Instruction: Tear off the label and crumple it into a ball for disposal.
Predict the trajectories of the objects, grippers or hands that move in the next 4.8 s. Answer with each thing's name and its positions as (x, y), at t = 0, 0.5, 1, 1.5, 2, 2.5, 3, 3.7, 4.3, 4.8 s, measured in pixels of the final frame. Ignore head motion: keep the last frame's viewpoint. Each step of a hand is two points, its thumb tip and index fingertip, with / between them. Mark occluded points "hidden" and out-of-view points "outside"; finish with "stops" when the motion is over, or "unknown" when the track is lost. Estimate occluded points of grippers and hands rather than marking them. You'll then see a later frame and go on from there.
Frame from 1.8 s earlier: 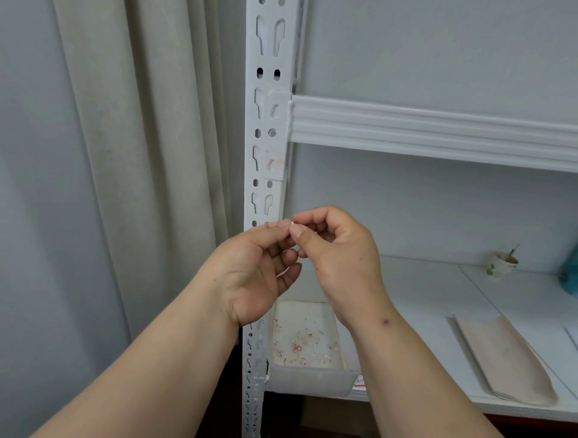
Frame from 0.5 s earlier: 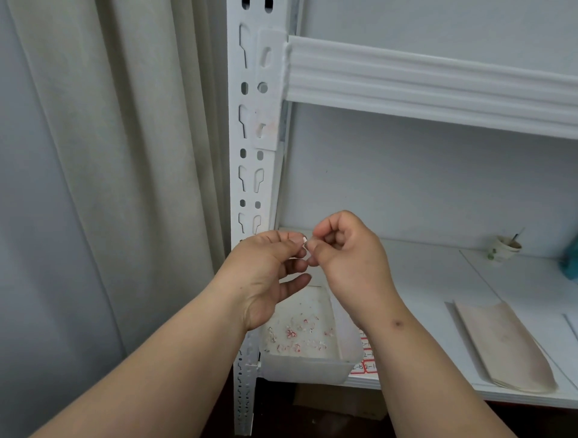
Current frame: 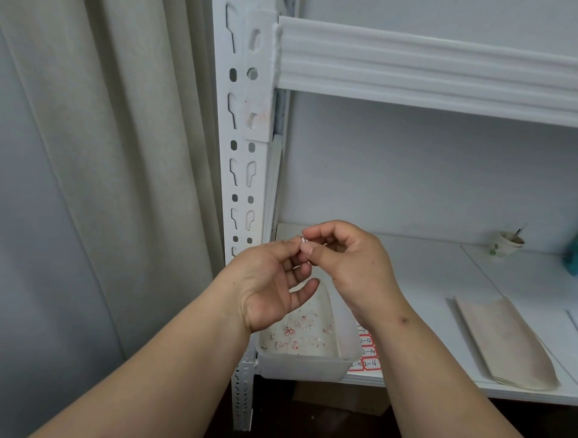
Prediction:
small crumpled old label scrap: (303, 239) (303, 238) (316, 237) (316, 238) (330, 230) (311, 232) (320, 236) (309, 246) (316, 250) (317, 247)
left hand: (307, 243)/(320, 242) (305, 242)/(312, 243) (317, 245)/(317, 243) (317, 241)/(320, 245) (317, 237)/(323, 243) (316, 236)/(318, 240) (319, 241)/(317, 246) (309, 251)/(319, 251) stops
right hand: (303, 245)/(302, 235) (308, 235)/(303, 241) (323, 233)/(313, 233) (317, 238)/(316, 239) (337, 227)/(328, 232) (313, 237)/(307, 237) (323, 232)/(317, 242) (316, 244)/(309, 247) (322, 241)/(317, 250) (318, 246)/(316, 248)

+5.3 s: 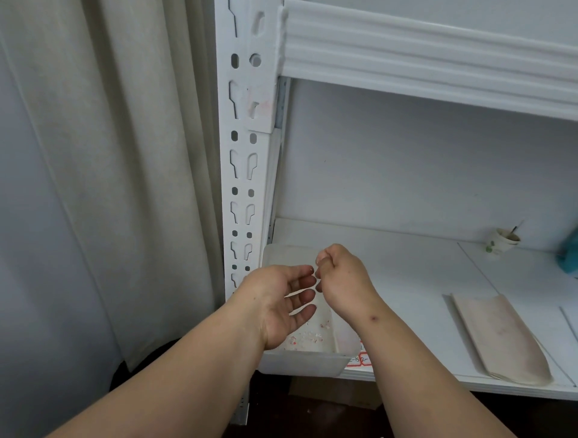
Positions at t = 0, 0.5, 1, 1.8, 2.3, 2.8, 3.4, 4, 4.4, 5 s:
small crumpled old label scrap: (317, 263) (308, 278) hidden hidden hidden hidden hidden hidden hidden hidden
left hand: (308, 276)/(318, 275) (306, 284)/(307, 287) (300, 296)/(300, 282) (301, 271)/(308, 251) (242, 129)/(236, 108) (255, 106)/(219, 68) (254, 106)/(231, 76) (254, 99)/(245, 75) (252, 93)/(246, 73) (253, 94)/(256, 76)
right hand: (323, 251)/(316, 263) (313, 266)/(310, 277) (317, 279)/(304, 273) (319, 256)/(305, 243) (285, 144)/(280, 135) (270, 107)/(252, 122) (266, 102)/(260, 141) (261, 91)/(262, 151) (260, 92)/(262, 150) (257, 78)/(253, 138)

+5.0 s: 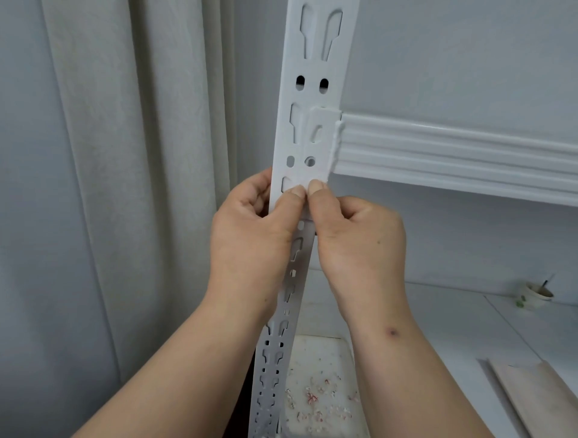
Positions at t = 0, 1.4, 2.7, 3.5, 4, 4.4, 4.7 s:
left hand: (304, 186)/(308, 171) (310, 179)/(310, 176) (309, 187)/(307, 174) (301, 189)/(306, 174) (300, 189)/(302, 174) (302, 189)/(302, 176) (303, 203)/(305, 176)
right hand: (310, 175)/(309, 234) (313, 191)/(324, 244) (314, 169)/(317, 235) (314, 193)/(315, 247) (315, 193)/(321, 249) (314, 192)/(316, 245) (302, 175)/(323, 234)

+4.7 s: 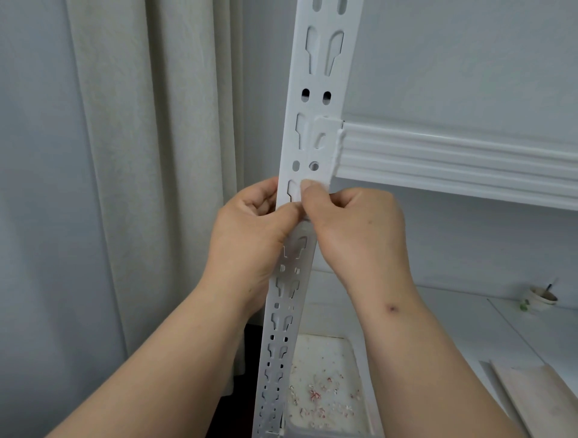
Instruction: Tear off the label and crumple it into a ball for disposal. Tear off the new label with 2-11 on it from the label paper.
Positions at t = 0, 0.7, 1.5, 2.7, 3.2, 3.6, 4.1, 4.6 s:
sheet of red-bordered labels: hidden hidden hidden (410, 428) (410, 428) (410, 428) (410, 428) (410, 390)
left hand: (307, 205)/(309, 179) (307, 189)/(312, 179) (302, 206)/(302, 178) (356, 317)/(367, 324) (341, 353)/(343, 325) (346, 351)/(349, 352) (368, 365)/(370, 379) (367, 365)/(370, 370)
right hand: (306, 179)/(326, 234) (315, 193)/(313, 237) (319, 203)/(323, 247) (362, 307)/(353, 314) (367, 356)/(346, 338) (391, 357)/(374, 347) (408, 411)/(421, 409) (396, 419)/(416, 412)

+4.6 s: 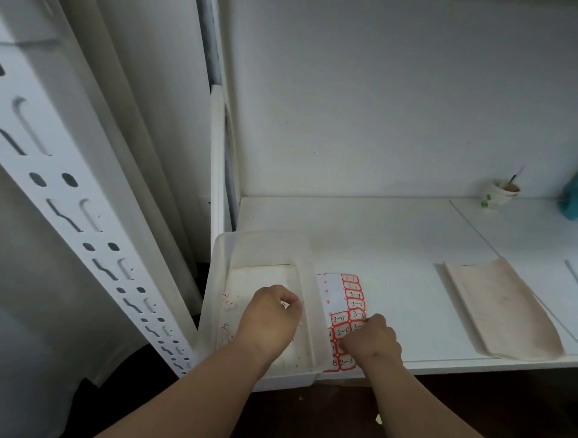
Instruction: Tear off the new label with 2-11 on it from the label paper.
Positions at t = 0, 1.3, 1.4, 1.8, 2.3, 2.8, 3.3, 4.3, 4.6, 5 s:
sheet of red-bordered labels: (340, 316) (161, 393) outside outside (137, 405) (185, 365) (206, 351) (232, 345) (251, 326) (336, 271)
red-bordered 2-11 label: (339, 318) (272, 290) (254, 296) (245, 312) (256, 311) (265, 311) (293, 304) (243, 300) (252, 288) (262, 271)
left hand: (295, 294)/(299, 299) (231, 334)/(249, 302) (228, 342)/(250, 300) (206, 314)/(248, 308) (238, 327)/(257, 314) (240, 312)/(235, 289) (220, 311)/(215, 312) (233, 300)/(247, 300) (244, 284)/(256, 289) (256, 265)/(267, 268)
right hand: (339, 338)/(362, 327) (251, 330)/(269, 283) (233, 343)/(246, 297) (211, 334)/(236, 319) (251, 315)/(250, 314) (269, 307)/(258, 325) (300, 302)/(294, 303) (299, 296)/(317, 272) (303, 314)/(316, 286) (367, 281)/(376, 260)

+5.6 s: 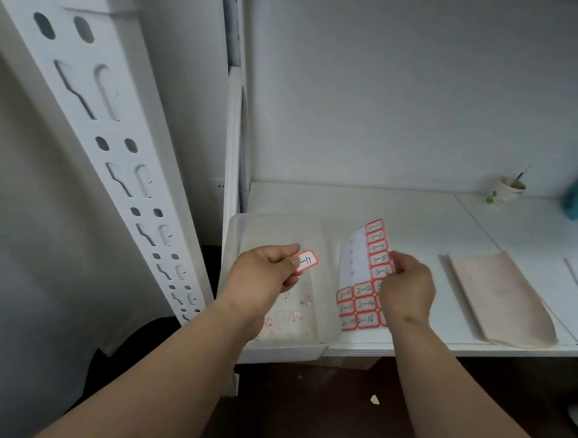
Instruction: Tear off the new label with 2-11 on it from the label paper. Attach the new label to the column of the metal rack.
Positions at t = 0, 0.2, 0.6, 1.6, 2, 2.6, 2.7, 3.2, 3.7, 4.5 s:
sheet of red-bordered labels: (363, 278) (349, 300) (339, 344) (339, 344) hidden hidden hidden hidden hidden hidden
red-bordered 2-11 label: (304, 261) (304, 263) (304, 262) outside outside outside outside outside outside outside
left hand: (295, 260)/(300, 247) (289, 259)/(294, 243) (282, 255)/(294, 234) outside unknown
right hand: (397, 270)/(380, 257) (377, 293)/(370, 280) (316, 242)/(304, 247) outside outside outside outside outside outside outside

